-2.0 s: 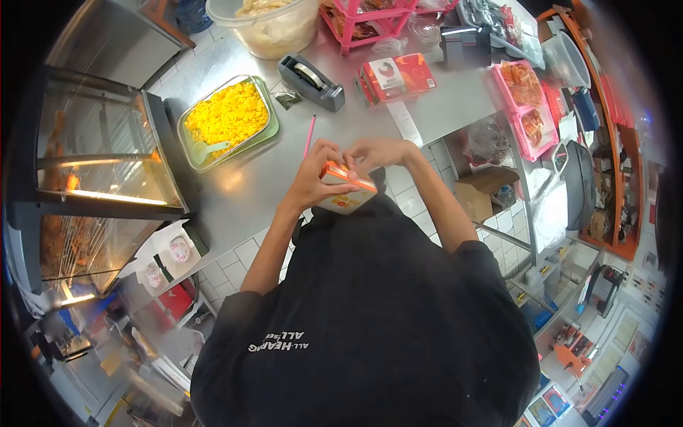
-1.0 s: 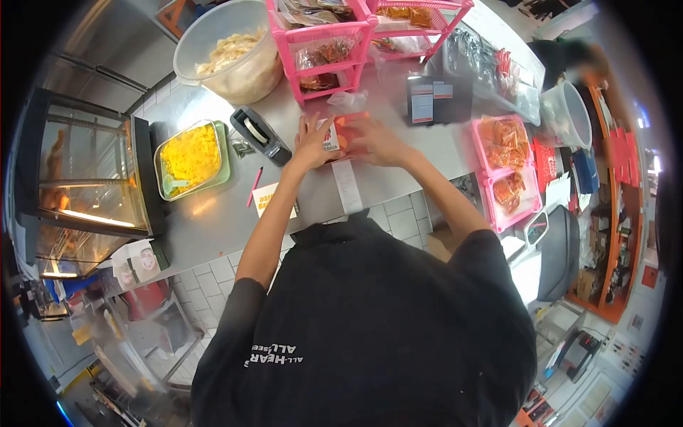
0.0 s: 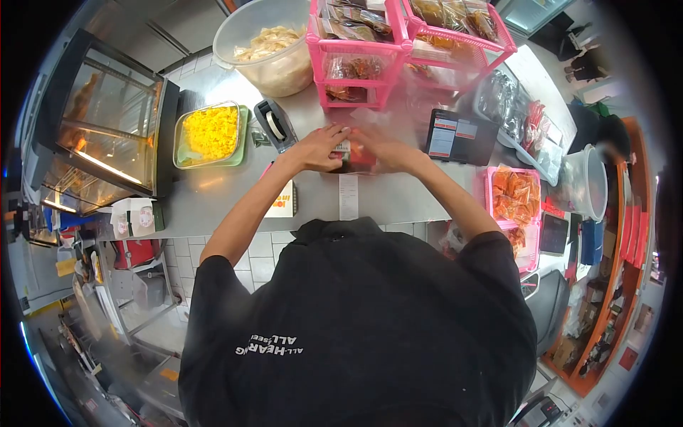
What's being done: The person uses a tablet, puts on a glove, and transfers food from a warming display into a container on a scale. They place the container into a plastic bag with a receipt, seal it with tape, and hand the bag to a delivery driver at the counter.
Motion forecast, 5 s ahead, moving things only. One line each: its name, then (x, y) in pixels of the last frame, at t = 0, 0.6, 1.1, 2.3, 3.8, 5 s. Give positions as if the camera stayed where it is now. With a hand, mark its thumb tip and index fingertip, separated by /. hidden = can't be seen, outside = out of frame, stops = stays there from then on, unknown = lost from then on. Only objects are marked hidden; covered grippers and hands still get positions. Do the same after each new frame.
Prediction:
left hand: (335, 164)/(348, 129) (341, 126)/(343, 118) (335, 114)/(328, 109) (339, 163)/(325, 134) (355, 179)/(362, 151) (362, 181)/(355, 150)
right hand: (374, 168)/(351, 140) (376, 133)/(375, 120) (379, 146)/(389, 127) (381, 152)/(388, 138) (384, 174)/(384, 168) (460, 302)/(460, 296)

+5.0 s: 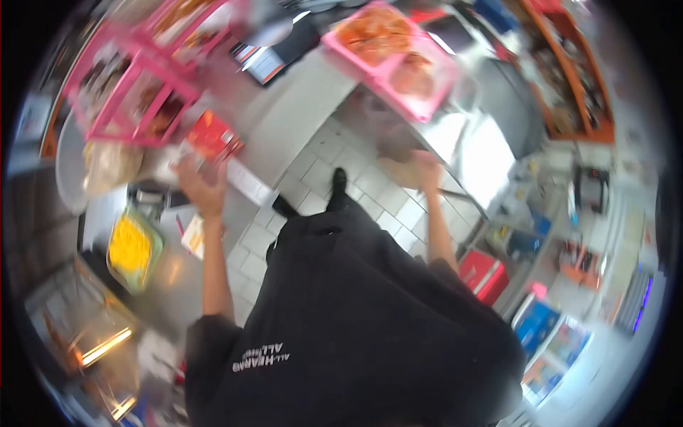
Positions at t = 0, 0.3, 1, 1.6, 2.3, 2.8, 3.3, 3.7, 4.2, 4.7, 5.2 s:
long paper receipt: (249, 181) (249, 181) (242, 196) (242, 199) (257, 190) (248, 184) stops
clear plastic bag: hidden hidden (483, 158) (480, 159) (519, 178) (472, 158) (411, 190) (435, 253) (408, 243) (372, 241) (349, 251)
left hand: (225, 164)/(194, 153) (270, 207)/(257, 206) (267, 208)/(260, 210) (271, 213)/(266, 215) (350, 177)/(330, 172) (454, 211)/(449, 212) (348, 228)/(387, 233) (390, 268)/(405, 254) (366, 289)/(379, 281) (322, 259)/(326, 250) (302, 253)/(289, 245)
right hand: (418, 159)/(415, 154) (496, 166)/(496, 164) (494, 199)/(491, 196) (484, 183)/(483, 177) (539, 166)/(535, 165) (507, 91)/(498, 87) (472, 140)/(458, 131) (496, 173)/(484, 157) (475, 162)/(460, 147) (436, 211)/(431, 206) (401, 245)/(402, 241)

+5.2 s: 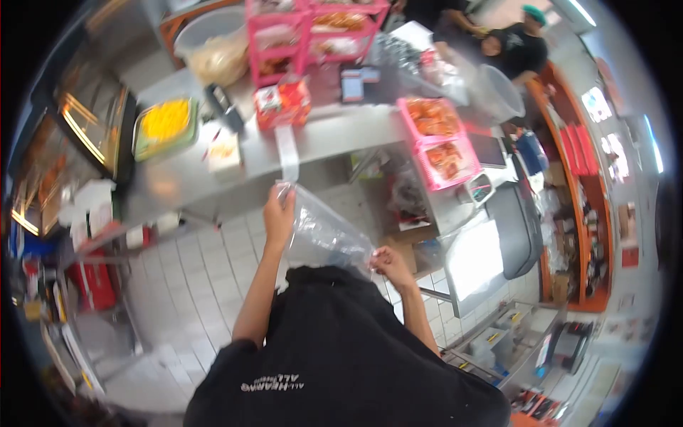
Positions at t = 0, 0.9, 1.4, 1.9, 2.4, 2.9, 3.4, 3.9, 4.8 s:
clear plastic bag: (326, 235) (360, 166) (399, 110) (386, 90) (403, 56) (378, 130) (360, 120) (351, 116) (327, 86)
left hand: (294, 192)/(288, 185) (356, 175)/(351, 173) (371, 124)/(365, 120) (348, 102)/(346, 84) (341, 102)/(344, 86) (315, 142)/(321, 154) (335, 119)/(340, 131) (333, 134)/(335, 115) (260, 83)/(257, 92)
right hand: (373, 259)/(374, 257) (372, 187)/(378, 181) (404, 121)/(408, 117) (411, 97)/(411, 98) (444, 91)/(445, 81) (422, 148)/(413, 145) (357, 137)/(351, 127) (366, 133)/(354, 115) (288, 79)/(293, 91)

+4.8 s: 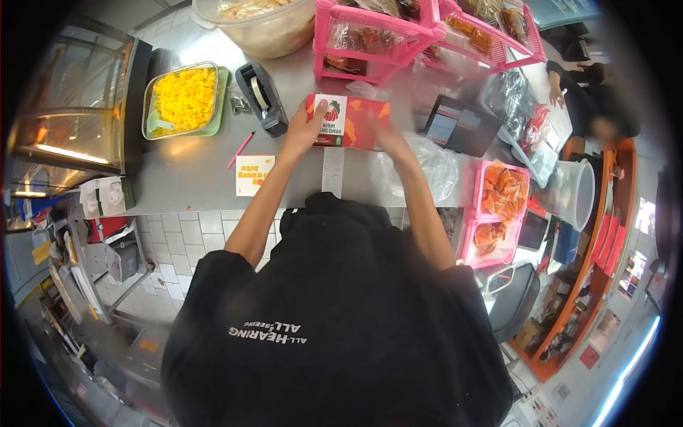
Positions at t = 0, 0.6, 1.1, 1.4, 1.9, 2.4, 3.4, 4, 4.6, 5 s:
small white and orange food box: (255, 175) (255, 175) (255, 175) (255, 175) (262, 167) (423, 172) (427, 179) stops
red chicken meal box: (348, 122) (434, 169) (415, 168) stops
long paper receipt: (333, 171) (333, 171) (330, 157) (330, 141) (327, 110) stops
clear plastic bag: (418, 169) (418, 169) (418, 169) (418, 169) (418, 169) (418, 169) (428, 180) (455, 176) stops
thin clear plastic glove: hidden hidden hidden hidden hidden hidden hidden (441, 64) (397, 118) (424, 114)
thin clear plastic glove: hidden hidden hidden hidden hidden hidden hidden hidden (459, 65) (500, 112)
left hand: (324, 102)/(316, 101) (415, 156)/(410, 149) (339, 172)/(332, 135) (334, 131)/(323, 99) (280, 174)/(243, 157) (384, 153)/(363, 127) (384, 152)/(376, 155) (429, 118)/(424, 111) (420, 135)/(417, 131) (428, 131)/(439, 133)
right hand: (367, 114)/(368, 118) (460, 164)/(462, 163) (438, 167)/(431, 165) (438, 168)/(431, 166) (460, 186)/(460, 178) (431, 177)/(445, 163) (496, 161)/(488, 162) (435, 90)/(425, 82) (456, 66)/(461, 66) (512, 145)/(511, 135)

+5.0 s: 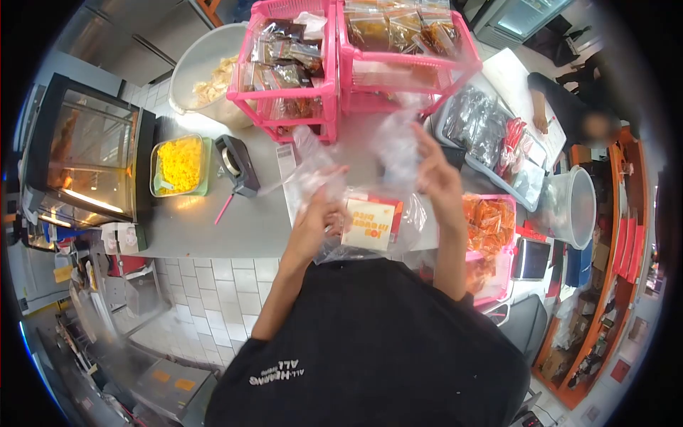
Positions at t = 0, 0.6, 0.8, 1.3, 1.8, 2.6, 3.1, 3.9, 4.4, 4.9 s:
small white and orange food box: (368, 225) (368, 225) (368, 225) (368, 225) (368, 225) (373, 200) (290, 192) (285, 212) stops
red chicken meal box: (379, 211) (379, 211) (379, 211) (379, 211) (374, 213) (366, 217) (310, 187) (303, 205) stops
clear plastic bag: (374, 226) (363, 225) (360, 231) (368, 233) (361, 236) (370, 199) (288, 191) (292, 212) stops
thin clear plastic glove: (317, 171) (318, 201) (333, 209) hidden hidden hidden hidden hidden hidden hidden
thin clear plastic glove: (397, 146) (342, 210) (337, 211) hidden hidden hidden hidden hidden hidden hidden
thin twist tie: hidden hidden hidden hidden hidden hidden hidden hidden (495, 315) (387, 199)
left hand: (315, 186)/(342, 184) (314, 211)/(307, 203) (316, 210)/(319, 210) (318, 245)/(332, 234) (355, 265)/(354, 210) (376, 185)/(379, 164) (276, 186)/(264, 161) (286, 214)/(274, 212) (288, 215)/(278, 216) (272, 232)/(275, 215)
right hand: (418, 178)/(418, 168) (364, 233)/(354, 220) (311, 220)/(310, 218) (425, 227)/(432, 222) (371, 237)/(367, 229) (412, 171)/(396, 179) (391, 210)/(374, 226) (511, 312)/(510, 311) (503, 314)/(502, 314) (407, 210)/(412, 203)

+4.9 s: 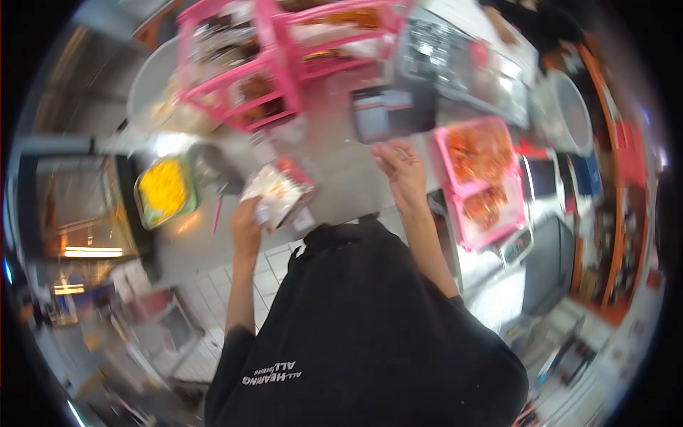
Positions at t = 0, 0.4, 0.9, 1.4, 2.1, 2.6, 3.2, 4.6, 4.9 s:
red chicken meal box: (292, 180) (262, 190) (264, 195) (263, 219) stops
clear plastic bag: (277, 193) (266, 202) stops
thin twist tie: (365, 145) (268, 195) (270, 197) (265, 206) (269, 209) (268, 206) stops
left hand: (263, 218)/(260, 199) (257, 212)/(258, 202) (262, 213)/(260, 205) (262, 202)/(268, 207) (269, 208)/(269, 208) (262, 200)/(268, 203) stops
right hand: (389, 149)/(392, 141) (276, 188)/(280, 184) (278, 196)/(280, 195) (275, 202)/(280, 201) (264, 190)/(268, 189) (270, 191)/(272, 193) (268, 193)/(272, 194) (268, 204)/(272, 203) (268, 204)/(272, 197)

